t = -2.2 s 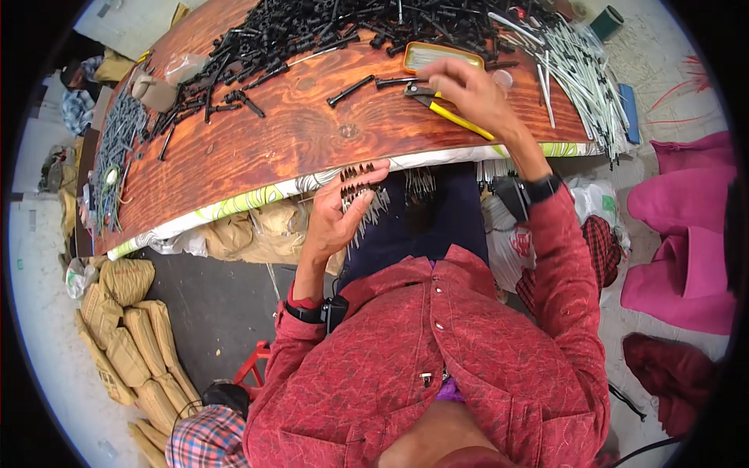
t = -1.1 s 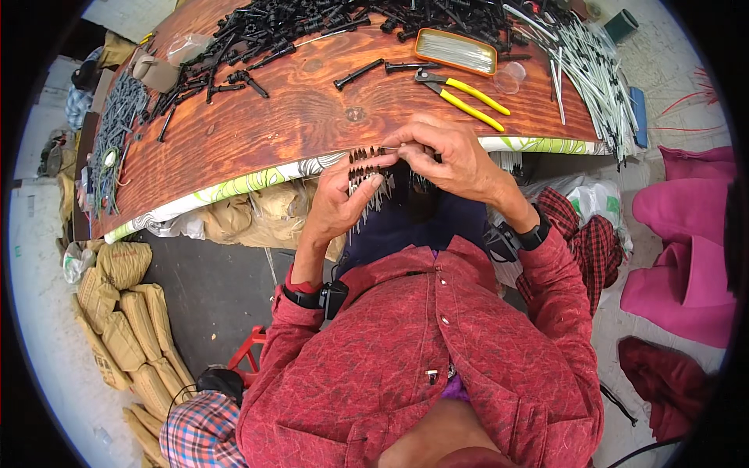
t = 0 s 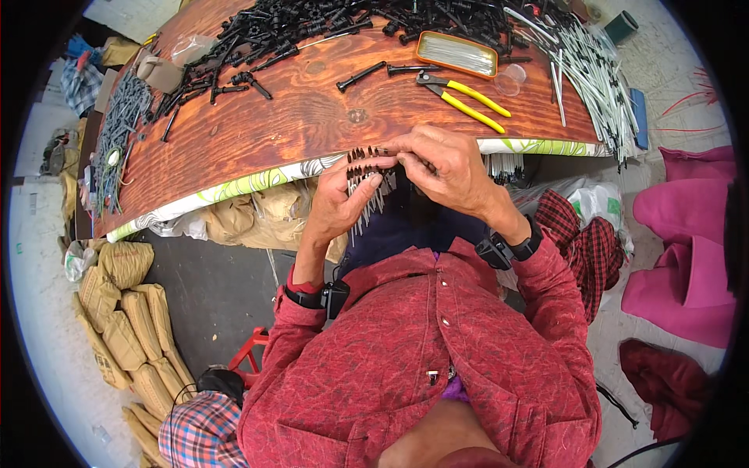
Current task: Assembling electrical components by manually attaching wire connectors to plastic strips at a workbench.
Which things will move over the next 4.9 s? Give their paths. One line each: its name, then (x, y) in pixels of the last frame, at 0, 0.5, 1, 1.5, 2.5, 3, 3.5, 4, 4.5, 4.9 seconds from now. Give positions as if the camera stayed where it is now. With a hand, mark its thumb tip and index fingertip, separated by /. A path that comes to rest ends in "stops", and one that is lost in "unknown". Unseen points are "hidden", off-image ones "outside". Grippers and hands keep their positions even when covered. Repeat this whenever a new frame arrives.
left hand: (378, 179)/(390, 162) (376, 175)/(385, 161) (374, 174)/(384, 160) (374, 174)/(381, 159) (376, 171)/(384, 158) (376, 177)/(384, 163) (379, 178)/(384, 166) (376, 180)/(380, 167) stops
right hand: (406, 157)/(396, 147) (400, 155)/(391, 143) (396, 157)/(389, 144) (394, 158)/(383, 142) (396, 156)/(385, 142) (398, 160)/(381, 142) (397, 159)/(381, 143) (392, 162)/(380, 149) stops

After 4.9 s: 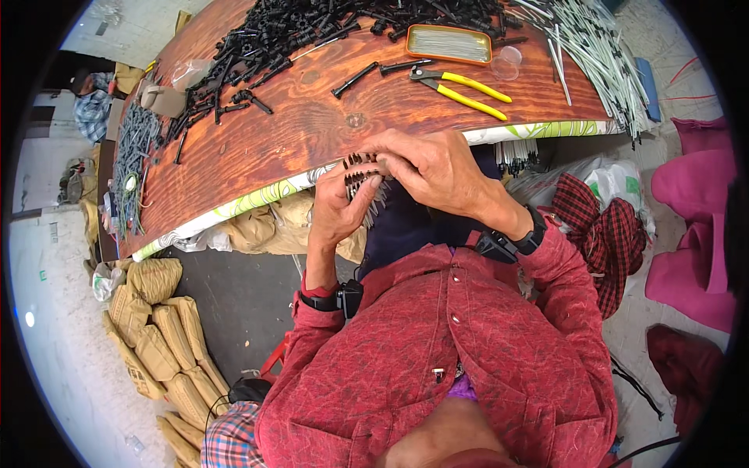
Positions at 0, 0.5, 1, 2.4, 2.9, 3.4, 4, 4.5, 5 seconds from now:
left hand: (379, 180)/(379, 170) (380, 180)/(381, 171) (380, 178)/(382, 168) (383, 182)/(384, 173) (389, 185)/(390, 179) (387, 188)/(392, 185) (389, 189)/(390, 181) (389, 194)/(395, 189) (382, 182)/(390, 180)
right hand: (388, 161)/(375, 148) (389, 159)/(377, 150) (387, 156)/(374, 146) (385, 162)/(366, 152) (388, 163)/(375, 155) (382, 164)/(371, 158) (384, 167)/(379, 158) (385, 169)/(384, 162) (403, 156)/(404, 150)

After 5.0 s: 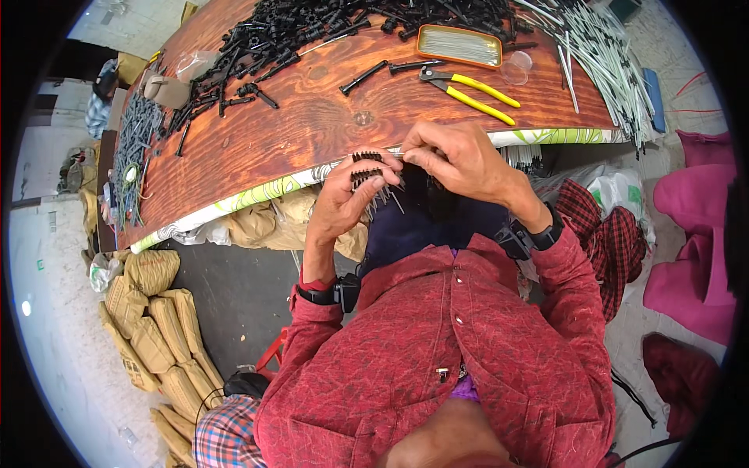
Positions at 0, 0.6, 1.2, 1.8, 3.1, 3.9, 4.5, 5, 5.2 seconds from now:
bundle of white ribs with black connectors: (377, 187) (364, 196) (367, 218) (369, 217) (374, 202) (355, 207) (352, 218) (337, 175) (368, 158)
left hand: (388, 183)/(395, 181) (334, 178)/(340, 177) (358, 206)/(361, 204) (362, 196)/(367, 193) (361, 165)/(368, 159) (298, 142)/(305, 136) (287, 142)/(295, 135) (289, 168)/(303, 161) (362, 167)/(368, 164)
right hand: (410, 158)/(411, 152) (390, 165)/(381, 149) (395, 216)/(398, 209) (399, 212)/(399, 206) (382, 209)/(393, 188) (397, 181)/(397, 195) (384, 203)/(378, 242) (364, 139)/(345, 164) (387, 138)/(380, 156)

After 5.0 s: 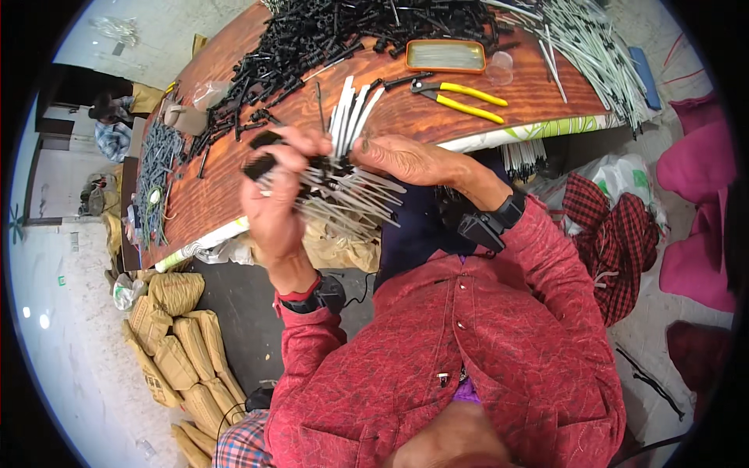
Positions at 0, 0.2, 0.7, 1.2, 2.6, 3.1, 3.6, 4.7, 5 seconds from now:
bundle of white ribs with black connectors: (336, 178) (368, 165) (385, 150) (377, 148) (392, 134) (400, 141) (401, 142) (364, 124) (367, 126)
thin metal wire: hidden hidden hidden hidden (388, 138) (403, 146) (389, 154) (316, 36) (320, 54)
left hand: (291, 170)/(303, 164) (359, 171)/(365, 168) (404, 180)/(407, 177) (392, 166)/(396, 162) (394, 169)/(358, 104) (416, 202)/(402, 122) (420, 192)/(401, 125) (372, 152)/(375, 128) (373, 144)/(377, 134)
right hand: (358, 146)/(348, 173) (384, 146)/(382, 165) (377, 109)/(368, 121) (417, 105)/(399, 106) (392, 173)/(384, 159) (403, 181)/(401, 171) (403, 181)/(401, 167) (329, 98)/(335, 100) (324, 107)/(330, 108)

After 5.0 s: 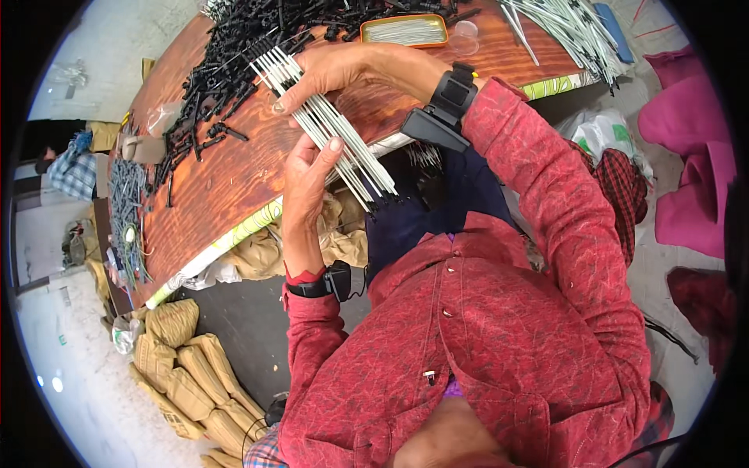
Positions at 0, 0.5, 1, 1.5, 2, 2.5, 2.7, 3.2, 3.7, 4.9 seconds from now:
bundle of white ribs with black connectors: (328, 123) (329, 125) (306, 122) (340, 132) (341, 137) (345, 135) (344, 134) (341, 133) (349, 131) (347, 128)
thin metal wire: (264, 56) (261, 54) (229, 39) (296, 93) (303, 124) (307, 142) (310, 142) (305, 144) (346, 126) (353, 121)
left hand: (338, 141)/(341, 129) (336, 138)/(350, 124) (302, 140)/(308, 100) (311, 147)/(327, 123) (346, 154)/(320, 100) (364, 138)/(364, 114) (362, 138)/(362, 123) (359, 134)/(358, 127) (379, 145)/(378, 137) (380, 148)/(373, 123)
right hand: (279, 112)/(286, 111) (280, 116)/(290, 113) (249, 115)/(272, 116) (319, 146)/(331, 139) (342, 168)/(349, 154) (349, 166)/(343, 148) (353, 172)/(347, 148) (377, 98)/(369, 100) (348, 95)/(338, 99) (319, 81)/(313, 92)

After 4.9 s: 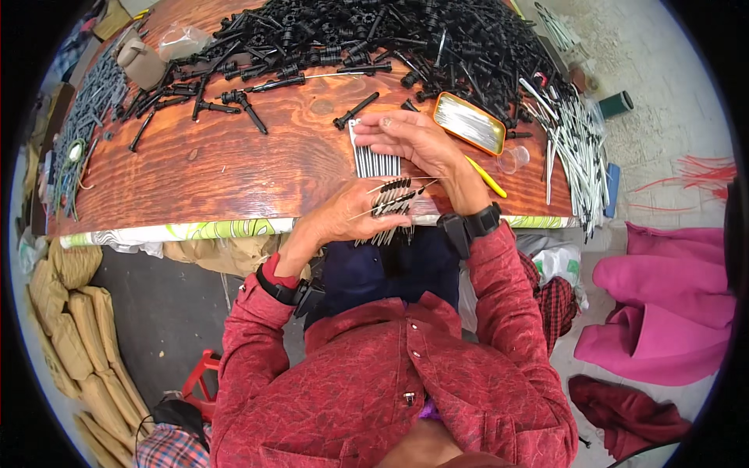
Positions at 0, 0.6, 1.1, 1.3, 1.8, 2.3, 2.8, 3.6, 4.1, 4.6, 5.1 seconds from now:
bundle of white ribs with black connectors: (384, 185) (385, 181) (386, 182) (385, 182) (360, 183) stops
thin metal wire: (394, 183) (406, 181) (395, 183) (394, 182) (362, 179) stops
thin metal wire: hidden hidden hidden hidden (459, 115) (383, 143) (378, 142) (371, 139) (366, 139) stops
left hand: (407, 222)/(412, 195) (409, 222)/(416, 191) (408, 221)/(410, 194) (408, 221)/(408, 200) (379, 216)/(378, 197) (379, 221)/(379, 200) (380, 218)/(377, 205) stops
right hand: (382, 122)/(363, 124) (434, 128)/(425, 122) (466, 121)/(470, 119) (470, 119)/(472, 117) (467, 115)/(469, 112) (393, 145)/(388, 140) (391, 145)/(390, 140) (382, 142)/(382, 137) stops

